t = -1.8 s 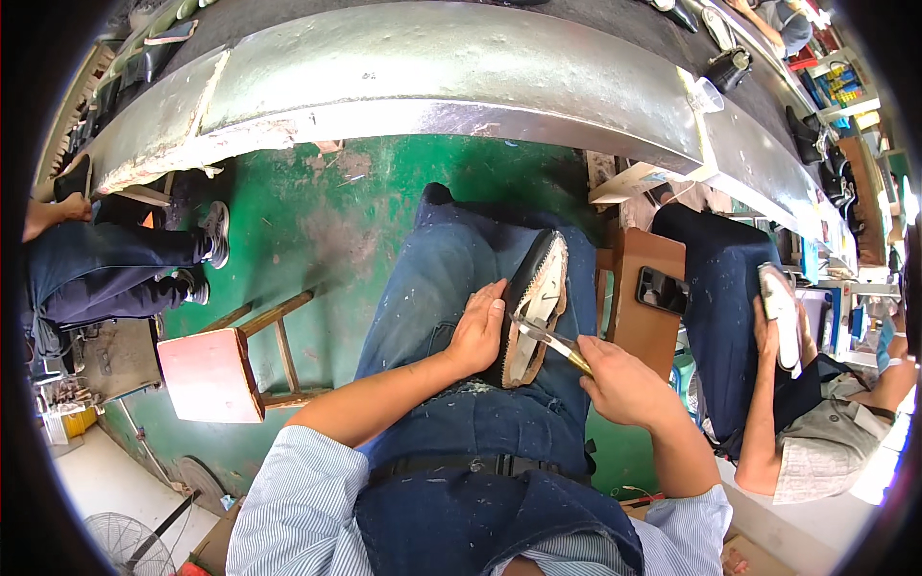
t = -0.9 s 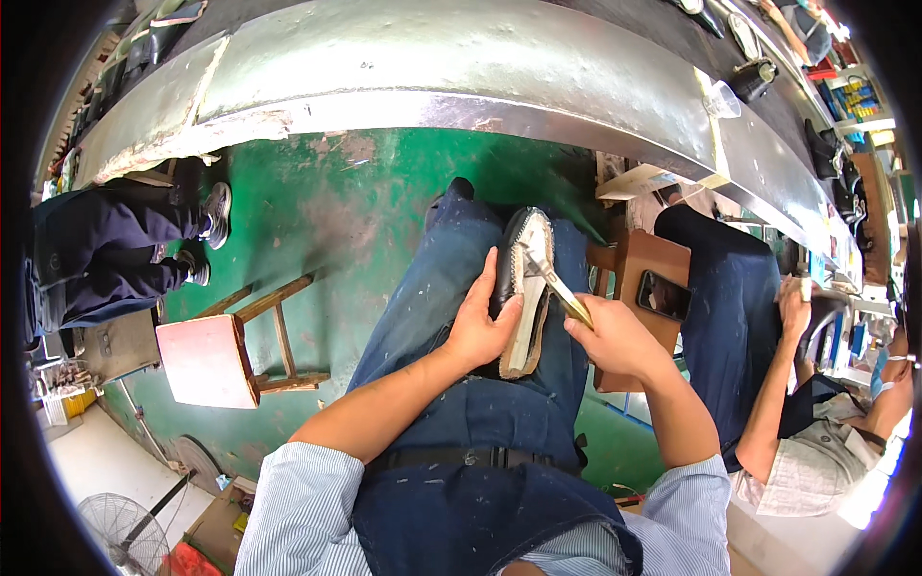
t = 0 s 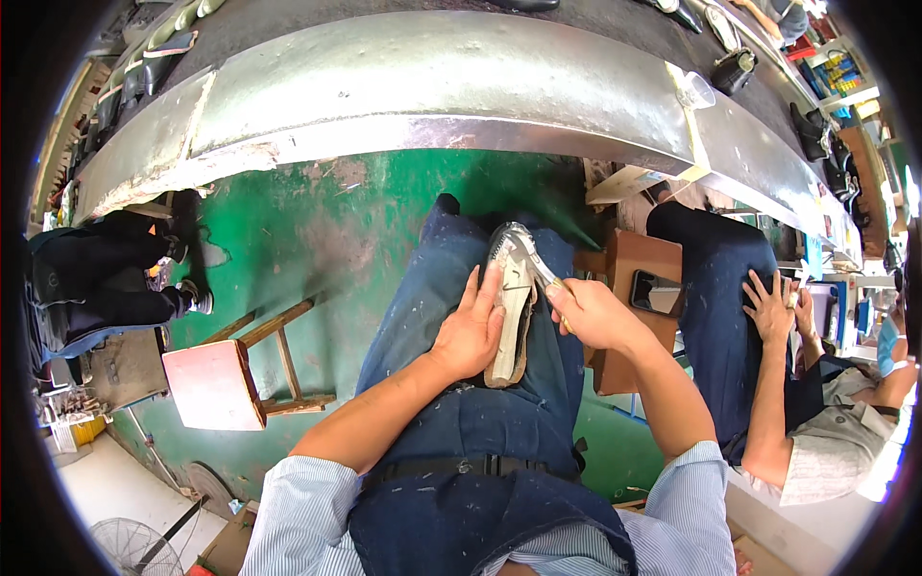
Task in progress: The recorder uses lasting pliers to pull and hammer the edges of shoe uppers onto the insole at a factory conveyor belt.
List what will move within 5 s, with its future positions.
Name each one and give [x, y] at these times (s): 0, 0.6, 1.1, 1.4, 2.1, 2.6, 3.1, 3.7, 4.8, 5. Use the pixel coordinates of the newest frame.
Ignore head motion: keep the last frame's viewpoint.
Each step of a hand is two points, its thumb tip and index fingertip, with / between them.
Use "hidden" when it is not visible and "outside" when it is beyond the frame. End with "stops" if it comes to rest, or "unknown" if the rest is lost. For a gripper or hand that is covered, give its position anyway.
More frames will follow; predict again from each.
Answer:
metal lasting pliers: [540, 269] [531, 331] [575, 346] [571, 353] [546, 380] [544, 407] [539, 399] [585, 358] [601, 329] [549, 293]
black ankle boot on a last with a rope loop: [510, 305] [509, 306] [494, 293] [486, 303] [487, 309] [489, 308] [489, 309] [494, 307] [510, 316] [495, 298]
left hand: [501, 312]/[487, 261] [501, 352]/[470, 280] [492, 260]/[492, 258] [475, 257]/[483, 253] [486, 258]/[493, 264] [496, 258]/[493, 262] [495, 261]/[493, 265] [496, 253]/[492, 259] [510, 363]/[530, 283] [499, 323]/[465, 253]
right hand: [551, 293]/[559, 314] [541, 358]/[549, 357] [565, 372]/[557, 373] [563, 395]/[561, 388] [565, 413]/[567, 382] [564, 440]/[560, 415] [562, 441]/[561, 421] [548, 396]/[564, 376] [581, 361]/[574, 349] [526, 333]/[527, 323]

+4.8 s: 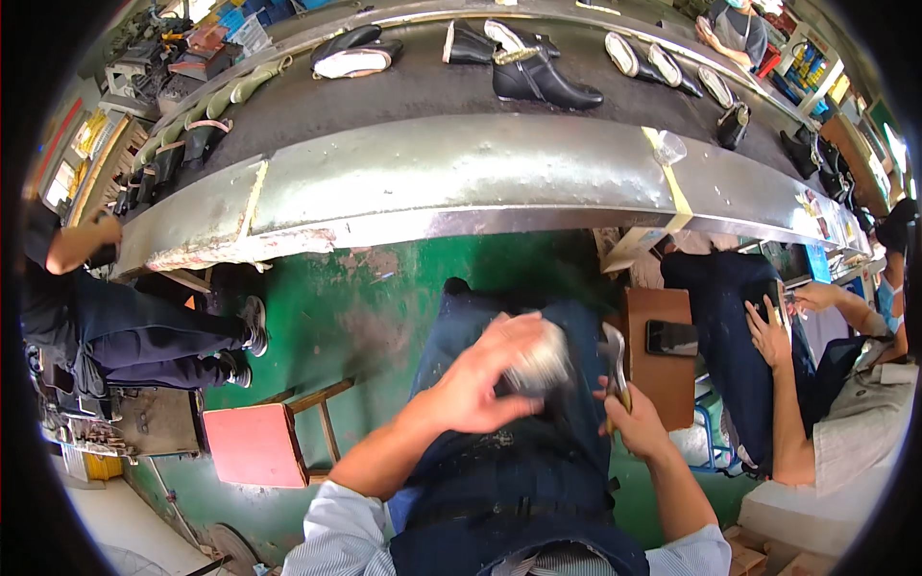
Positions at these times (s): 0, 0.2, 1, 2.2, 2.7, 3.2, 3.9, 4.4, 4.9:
metal lasting pliers: [617, 369] [569, 348] [567, 409] [563, 385] [567, 357] [558, 334] [571, 388] [559, 439] [559, 439]
black ankle boot on a last with a rope loop: [533, 360] [521, 356] [528, 370] [541, 363] [535, 366] [531, 372] [525, 373] [531, 343] [519, 376]
left hand: [537, 400]/[545, 329] [526, 372]/[492, 320] [532, 406]/[502, 370] [514, 360]/[512, 358] [530, 381]/[526, 348] [536, 397]/[538, 358] [528, 377]/[489, 354] [528, 403]/[503, 328] [514, 425]/[485, 349]
right hand: [602, 399]/[596, 392] [552, 384]/[552, 377] [590, 436]/[584, 410] [580, 430]/[578, 411] [580, 392]/[585, 372] [569, 362]/[584, 366] [576, 412]/[580, 425] [570, 381]/[560, 340] [551, 402]/[544, 368]

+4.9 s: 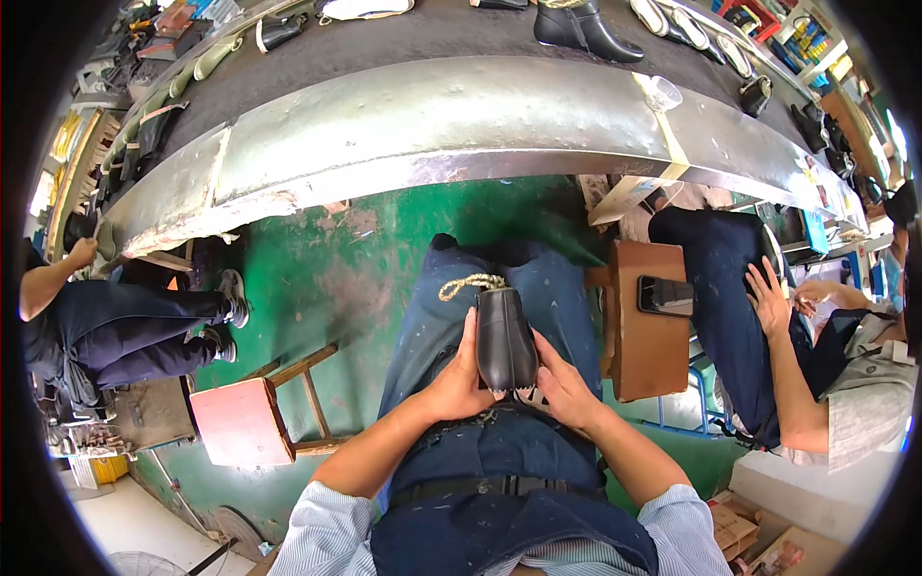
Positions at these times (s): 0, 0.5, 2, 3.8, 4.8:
black ankle boot on a last with a rope loop: [504, 338] [499, 373] [404, 188] [393, 24] [393, 24]
black ankle boot on a last with a marked insole: outside outside outside [420, 105] [428, 348]
left hand: [499, 391]/[466, 309] [448, 339]/[479, 317] [349, 228]/[375, 159] [300, 135]/[326, 128] [439, 316]/[444, 262]
right hand: [538, 368]/[530, 329] [516, 334]/[497, 312] [554, 263]/[538, 251] [528, 87]/[540, 86] [549, 434]/[557, 405]

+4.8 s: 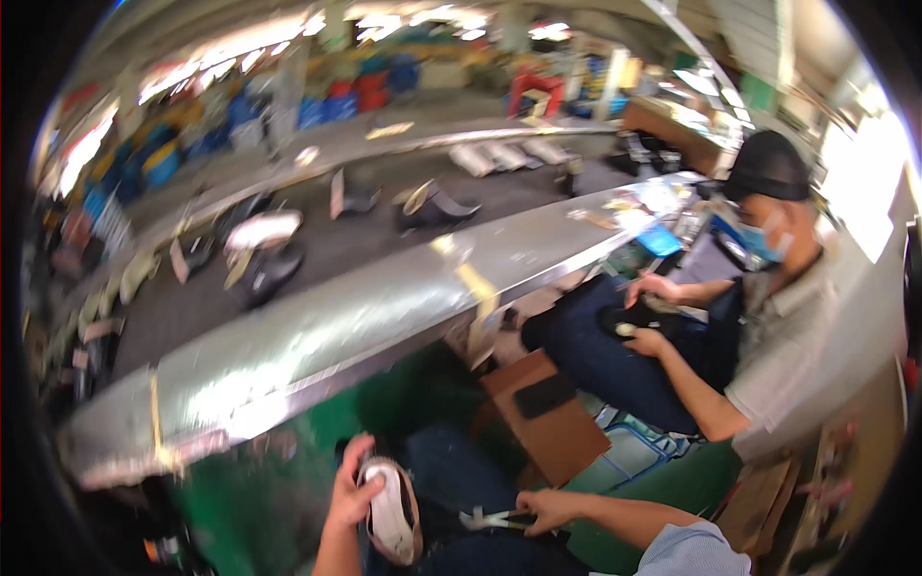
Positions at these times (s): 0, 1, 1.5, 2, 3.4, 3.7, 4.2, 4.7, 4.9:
metal lasting pliers: [501, 520] [394, 502] [401, 503] [370, 481] [471, 460] [500, 468] [477, 479] [455, 474] [459, 475]
black ankle boot on a last with a marked insole: [388, 507] [365, 524] [374, 522] [377, 518] [440, 483] [447, 475] stops
left hand: [386, 482]/[373, 443] [362, 505]/[343, 479] [367, 502]/[347, 474] [370, 500]/[347, 470] [428, 500]/[433, 469] [461, 511]/[422, 478] [469, 505]/[425, 477] [409, 475]/[434, 470] [407, 470]/[434, 465]
right hand: [526, 533]/[521, 510] [431, 519]/[430, 513] [447, 513]/[444, 503] [417, 509]/[419, 496] [477, 485]/[476, 461] [524, 487]/[514, 474] [516, 488]/[501, 472] [492, 481]/[499, 470] [492, 485]/[493, 476]

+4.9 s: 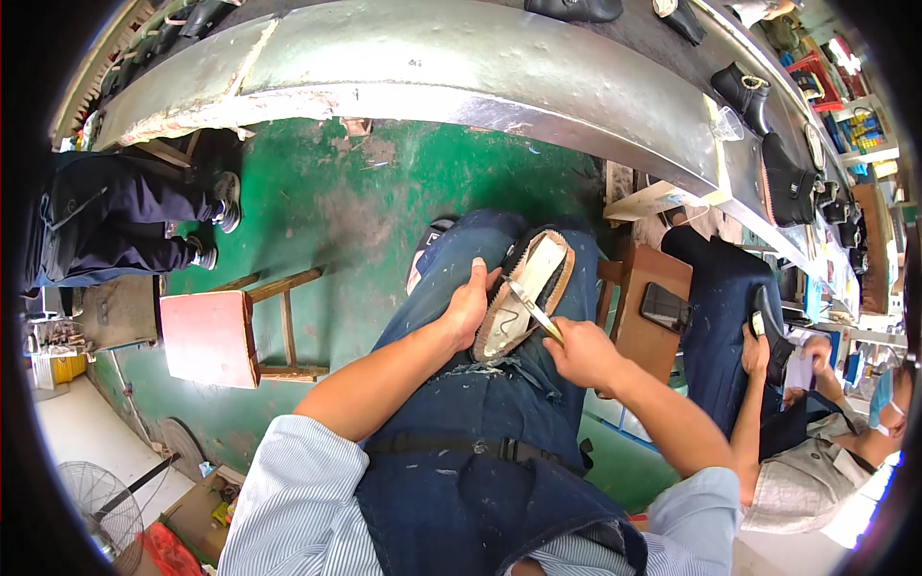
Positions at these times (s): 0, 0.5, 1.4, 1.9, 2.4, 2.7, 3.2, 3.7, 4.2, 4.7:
metal lasting pliers: [536, 311] [549, 322] [555, 271] [538, 315] [591, 341] [578, 352] [574, 352] [580, 336] [574, 345] [576, 343]
black ankle boot on a last with a marked insole: [521, 295] [526, 290] [525, 295] [524, 293] [525, 261] [518, 296] [545, 307] [549, 307] [550, 290] [553, 284]
left hand: [478, 260]/[503, 273] [503, 265]/[502, 252] [519, 309]/[531, 272] [498, 325]/[485, 291] [491, 302]/[491, 234] [538, 235]/[529, 243] [519, 286]/[524, 270] [521, 295]/[525, 274] [535, 332]/[527, 265] [537, 328]/[532, 256]
right hand: [547, 343]/[554, 333] [553, 361]/[557, 343] [565, 298]/[568, 293] [548, 348]/[551, 338] [574, 370]/[570, 356] [567, 385]/[567, 368] [585, 388]/[589, 351] [606, 362]/[607, 347] [597, 345]/[589, 325] [610, 358]/[600, 317]

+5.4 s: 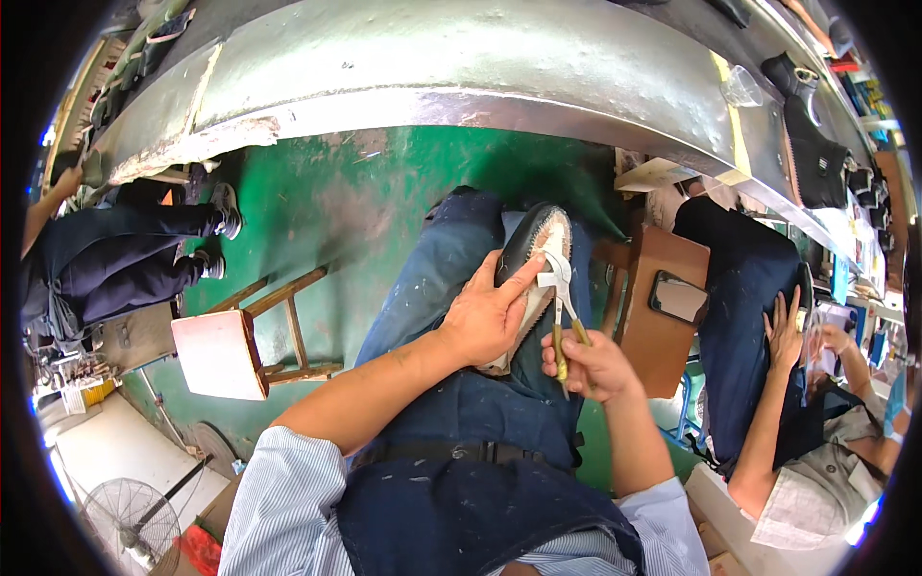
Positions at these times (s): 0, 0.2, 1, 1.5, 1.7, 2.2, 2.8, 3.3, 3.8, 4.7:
metal lasting pliers: [563, 305] [580, 276] [567, 290] [546, 342] [555, 348] [543, 327] [524, 346] stops
black ankle boot on a last with a marked insole: [530, 281] [527, 283] [532, 286] [527, 286] [536, 288] [531, 292] [502, 303] [500, 301] [472, 204] outside
left hand: [520, 302]/[540, 258] [523, 297]/[542, 256] [532, 301]/[503, 237] [533, 300]/[512, 237] [516, 331]/[499, 262] [514, 336]/[501, 258] [479, 264]/[522, 281] [474, 264]/[518, 280] [434, 178]/[469, 144] outside
right hand: [563, 338]/[546, 343] [586, 316]/[578, 327] [567, 336]/[572, 331] [566, 386]/[569, 361] [566, 390]/[558, 388] [561, 373]/[562, 375] [537, 362]/[561, 312] [519, 342]/[537, 292] [552, 381]/[570, 348] [562, 314]/[577, 282]

